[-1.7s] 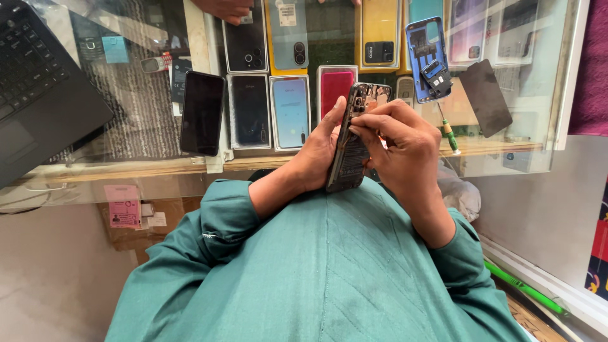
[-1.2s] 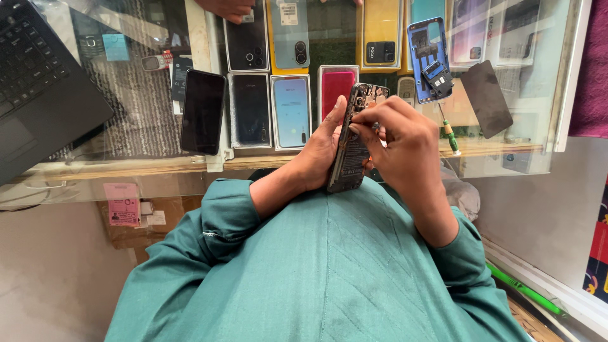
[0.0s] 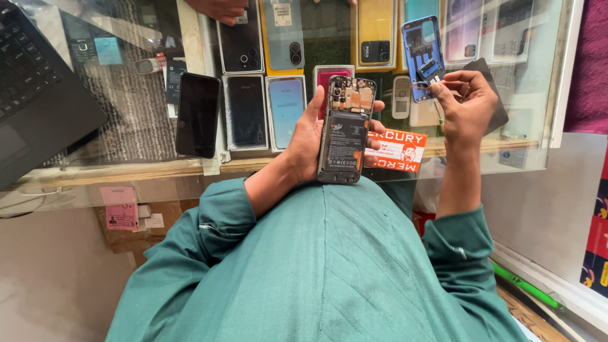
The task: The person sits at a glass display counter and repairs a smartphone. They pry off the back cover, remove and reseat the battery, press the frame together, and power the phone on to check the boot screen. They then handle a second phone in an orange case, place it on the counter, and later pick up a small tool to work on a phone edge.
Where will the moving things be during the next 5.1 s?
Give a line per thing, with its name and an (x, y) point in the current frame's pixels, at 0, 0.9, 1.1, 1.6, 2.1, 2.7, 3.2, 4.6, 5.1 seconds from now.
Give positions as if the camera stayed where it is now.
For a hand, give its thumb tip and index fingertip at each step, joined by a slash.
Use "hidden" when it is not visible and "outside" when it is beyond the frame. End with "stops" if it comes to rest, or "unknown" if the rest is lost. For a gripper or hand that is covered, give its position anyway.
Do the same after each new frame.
black smartphone with back cover removed: (346, 130) (347, 133) (355, 133) (356, 128) (356, 128) (354, 127) (352, 127) (352, 119) (350, 126)
left hand: (317, 83)/(381, 105) (335, 103)/(362, 104) (353, 118)/(358, 105) (365, 156)/(349, 95) (366, 155)/(350, 94) (365, 152)/(349, 93) (364, 146)/(352, 101) (354, 130)/(341, 87) (361, 146)/(350, 92)
right hand: (431, 78)/(446, 70) (369, 142)/(366, 135) (367, 139)/(364, 133) (376, 133)/(373, 129) (375, 134)/(374, 132) (373, 133)/(374, 132) (377, 128)/(373, 129) (371, 130)/(370, 123) (371, 130)/(369, 130)

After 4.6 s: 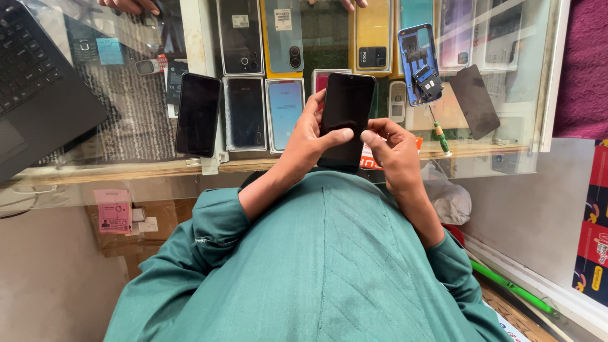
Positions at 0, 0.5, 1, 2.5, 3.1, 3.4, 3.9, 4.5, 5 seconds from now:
black smartphone with back cover removed: (345, 123) (343, 130) (344, 131) (331, 130) (328, 150) (338, 150) stops
left hand: (347, 134)/(334, 90) (355, 151)/(344, 95) (354, 154)/(346, 95) (323, 145)/(350, 99) (321, 115)/(332, 64) (339, 112)/(335, 116) (351, 116)/(342, 120) (356, 117)/(347, 120) (358, 116)/(349, 120)
right hand: (365, 133)/(364, 126) (364, 133)/(363, 134) (365, 139)/(364, 136) (343, 167)/(360, 144) (339, 191)/(344, 132) (344, 188)/(342, 134) (354, 158)/(334, 129) (353, 152)/(334, 141) (354, 152)/(334, 141)

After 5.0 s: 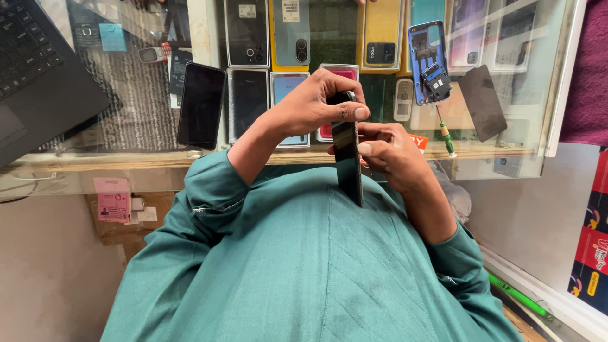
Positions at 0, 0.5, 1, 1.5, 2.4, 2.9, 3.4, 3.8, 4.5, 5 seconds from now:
left hand: (367, 114)/(357, 117) (373, 108)/(358, 113) (381, 102)/(360, 111) (363, 105)/(352, 110) (370, 114)/(357, 117) (371, 112)/(357, 117) stops
right hand: (362, 149)/(341, 138) (364, 165)/(342, 127) (371, 157)/(349, 120) (354, 158)/(349, 113) (361, 143)/(346, 123) (363, 143)/(345, 126) (364, 142)/(343, 129) (367, 142)/(345, 132) (363, 140)/(341, 131) (363, 137)/(340, 129)

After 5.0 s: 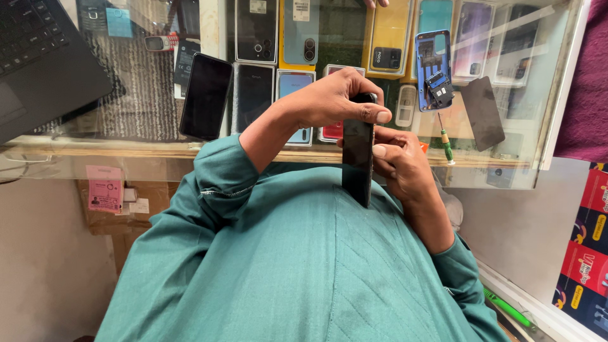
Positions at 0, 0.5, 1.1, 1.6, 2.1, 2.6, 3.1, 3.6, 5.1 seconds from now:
black smartphone with back cover removed: (358, 150) (359, 133) (363, 131) (376, 120) (360, 119) (377, 140) (378, 147) (373, 143) (375, 140)
left hand: (390, 119)/(369, 124) (387, 82)/(355, 105) (389, 85)/(376, 92) (363, 92)/(362, 78) (336, 87)/(397, 88) (356, 128)/(413, 117) (363, 147)/(394, 155) (353, 122)/(398, 147) (391, 138)/(391, 126)
right hand: (375, 145)/(351, 136) (366, 145)/(356, 135) (366, 146)/(361, 137) (375, 130)/(371, 122) (383, 134)/(398, 118) (401, 135)/(409, 128) (399, 142)/(405, 134) (394, 142)/(409, 134) (403, 136)/(407, 134)

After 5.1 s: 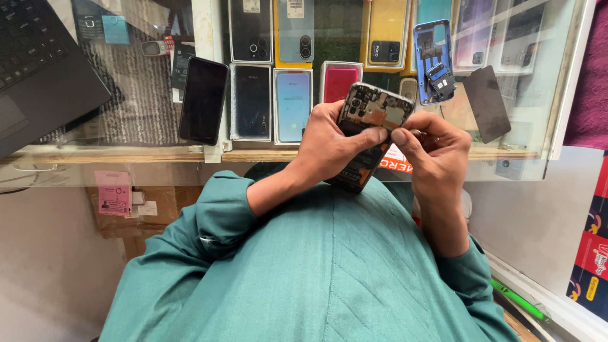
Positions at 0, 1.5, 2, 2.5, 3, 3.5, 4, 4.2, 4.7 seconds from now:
black smartphone with back cover removed: (368, 136) (348, 119) (368, 102) (390, 155) (395, 171) (390, 177) (391, 180) (405, 183) (414, 177)
left hand: (384, 134)/(384, 122) (293, 60)/(377, 75) (330, 52)/(376, 61) (381, 108)/(366, 76) (404, 152)/(392, 139) (385, 176)/(380, 158) (394, 176)/(383, 157) (403, 169)/(390, 153) (434, 157)/(408, 147)
right hand: (397, 131)/(400, 129) (467, 122)/(475, 115) (373, 162)/(400, 106) (409, 200)/(396, 164) (406, 225)/(400, 178) (397, 229)/(398, 170) (402, 223)/(396, 167) (413, 189)/(392, 141) (425, 180)/(380, 146)

